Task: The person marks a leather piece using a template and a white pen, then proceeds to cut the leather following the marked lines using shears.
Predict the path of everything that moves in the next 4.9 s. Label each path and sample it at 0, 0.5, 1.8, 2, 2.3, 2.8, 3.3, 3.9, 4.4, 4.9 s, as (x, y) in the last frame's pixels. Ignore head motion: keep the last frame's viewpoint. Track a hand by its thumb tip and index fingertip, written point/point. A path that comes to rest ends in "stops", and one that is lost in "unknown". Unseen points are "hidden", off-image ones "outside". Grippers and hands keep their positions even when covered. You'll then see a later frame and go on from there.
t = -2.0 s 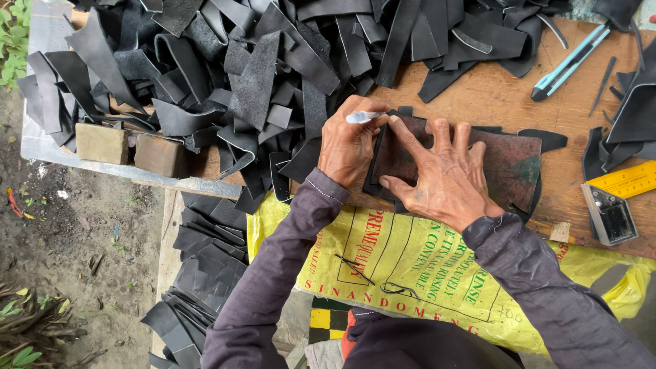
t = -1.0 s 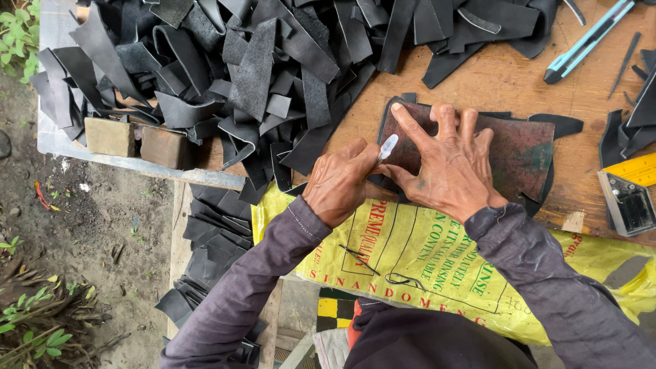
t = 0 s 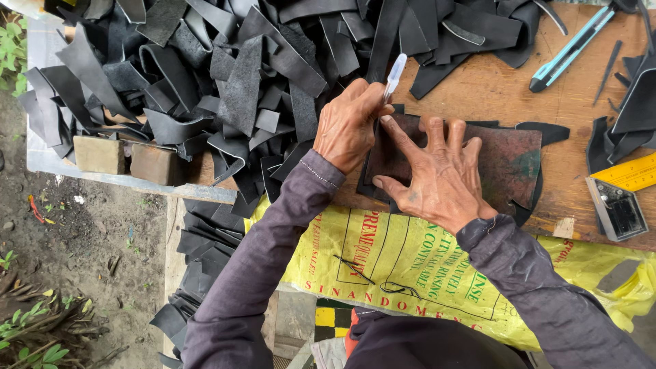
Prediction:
white pen: (394, 80) (343, 133) (365, 149) (376, 158) (404, 158) (387, 161) (384, 162) (385, 161) (366, 154) (377, 147)
left hand: (386, 106)/(382, 102) (366, 163)/(365, 150) (375, 195)/(365, 170) (371, 179)/(366, 168) (391, 198)/(382, 171) (369, 185)/(371, 177) (371, 194)/(366, 181) (385, 183)/(381, 171) (366, 175)/(365, 169) (378, 196)/(373, 179)
right hand: (379, 185)/(387, 118) (379, 182)/(386, 124) (387, 196)/(385, 120) (386, 197)/(384, 120) (384, 194)/(386, 120) (380, 194)/(385, 121) (380, 196)/(385, 122) (386, 195)/(385, 122) (384, 196)/(386, 128) (387, 191)/(386, 126)

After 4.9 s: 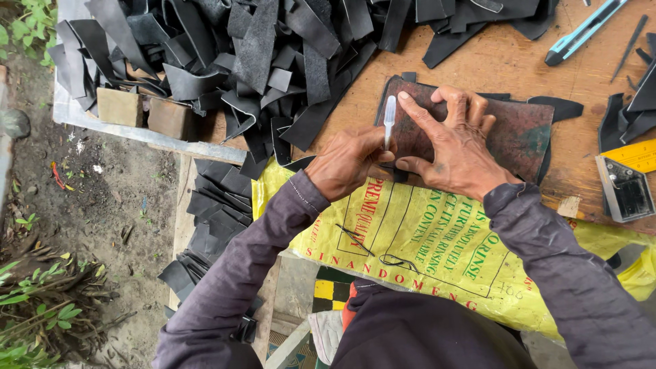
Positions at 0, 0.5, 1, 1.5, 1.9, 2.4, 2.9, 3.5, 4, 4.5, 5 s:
white pen: (390, 121) (396, 143) (398, 141) (400, 148) (397, 143) (401, 128) (410, 145) (402, 148) (401, 143) (413, 141) (420, 151)
left hand: (388, 170)/(384, 152) (385, 168)/(392, 158) (379, 171)/(384, 153) (385, 167)/(392, 162) (372, 167)/(384, 155) (390, 169)/(395, 156) (394, 167)/(398, 160) (403, 171)/(406, 163) (381, 173)/(393, 158) (412, 169)/(413, 161) (398, 168)/(410, 160)
right hand: (398, 169)/(400, 102) (400, 168)/(401, 103) (398, 170)/(401, 105) (401, 169)/(399, 104) (402, 170)/(399, 103) (404, 169)/(402, 113) (405, 172)/(400, 112) (403, 173)/(400, 112) (407, 171)/(403, 115) (420, 171)/(409, 129) (419, 171)/(419, 136)

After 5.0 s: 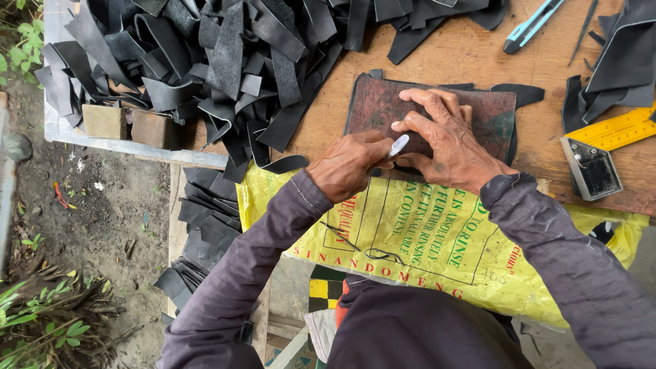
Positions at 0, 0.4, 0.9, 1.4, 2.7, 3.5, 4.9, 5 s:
white pen: (399, 146) (391, 138) (428, 149) (427, 152) (389, 146) (421, 138) (451, 174) (452, 174)
left hand: (380, 164)/(390, 155) (392, 162)/(389, 154) (414, 168)/(412, 158) (426, 170)/(428, 163) (398, 163)/(403, 156) (421, 166)/(427, 158) (441, 176)/(462, 170) (448, 178)/(466, 170)
right hand: (401, 166)/(398, 131) (421, 170)/(396, 134) (430, 172)/(396, 134) (429, 172)/(396, 134) (445, 179)/(408, 137) (440, 165)/(427, 151) (452, 181)/(416, 145) (454, 179)/(417, 145)

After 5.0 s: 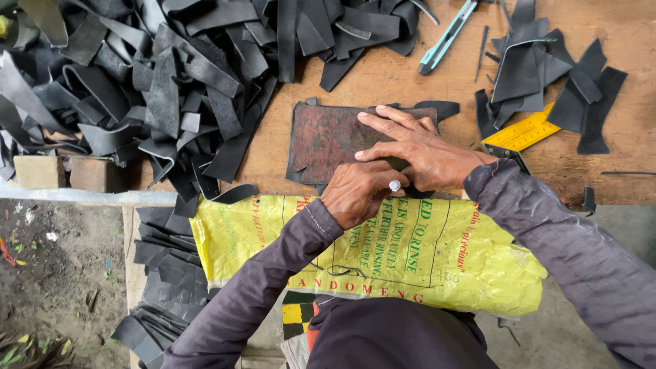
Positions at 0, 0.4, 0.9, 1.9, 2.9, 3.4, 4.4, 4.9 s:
white pen: (395, 186) (369, 168) (369, 166) (401, 179) (388, 165) (369, 159) (396, 168) (403, 172)
left hand: (392, 190)/(406, 180) (361, 184)/(363, 176) (385, 185)/(388, 179) (410, 190)/(419, 180) (396, 184)/(398, 177) (357, 185)/(368, 175) (400, 186)/(404, 176) (405, 188)/(418, 179)
right hand: (399, 189)/(362, 162) (401, 182)/(367, 159) (412, 187)/(371, 161) (397, 184)/(374, 160) (417, 183)/(372, 157) (414, 183)/(373, 158) (415, 183)/(376, 157) (409, 183)/(375, 160)

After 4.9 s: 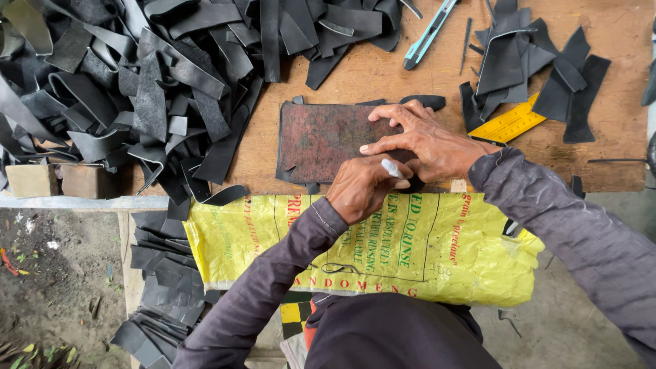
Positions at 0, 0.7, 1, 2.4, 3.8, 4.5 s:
white pen: (393, 169) (395, 170) (296, 139) (281, 132) (263, 132) (269, 129)
reddish-brown rectangular template: (353, 142) (353, 142) (353, 142) (356, 144) (566, 21) (538, 79)
left hand: (395, 185)/(407, 175) (395, 186)/(409, 169) (326, 164)/(327, 156) (276, 151)/(268, 155) (269, 157)/(262, 161) (267, 148)/(256, 144)
right hand: (399, 180)/(364, 158) (403, 178)/(362, 157) (394, 175)/(363, 153) (348, 154)/(346, 107) outside (638, 72)/(650, 52)

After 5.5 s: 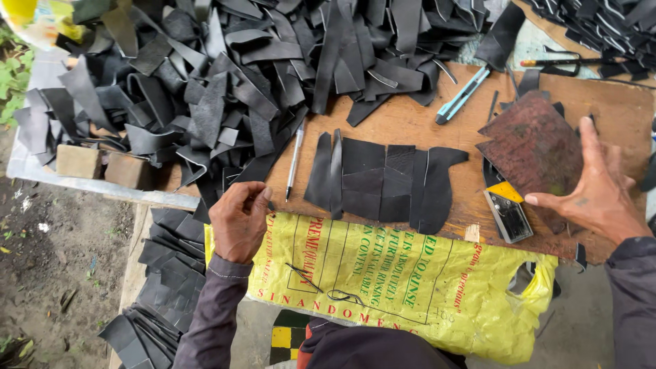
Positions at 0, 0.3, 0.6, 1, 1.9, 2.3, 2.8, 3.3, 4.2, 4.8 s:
reddish-brown rectangular template: (534, 157) (571, 170) (577, 127) stops
black leather piece with a curved tab: (438, 189) (438, 189) (438, 189) (438, 189) (438, 189) (447, 187) (447, 245) (456, 274) (437, 230) (447, 241)
black-handled metal shears: hidden hidden outside (651, 232) outside outside (478, 272) (469, 299) (473, 291) (456, 285)
left hand: (269, 189)/(264, 188) (272, 185)/(267, 181) (307, 170)/(300, 166) (419, 164)/(422, 139) (437, 174)/(441, 143) (452, 171)/(460, 143) (451, 226)/(457, 192) (459, 257)/(469, 226) (446, 230)/(450, 210) (449, 236)/(428, 232)
right hand: (534, 200)/(594, 123) (605, 161)/(612, 141) outside (652, 245)/outside (651, 259)/outside (648, 341)/outside (443, 294)/(446, 297) (448, 294)/(445, 286) (437, 318)/(443, 301) (426, 303)/(440, 303)

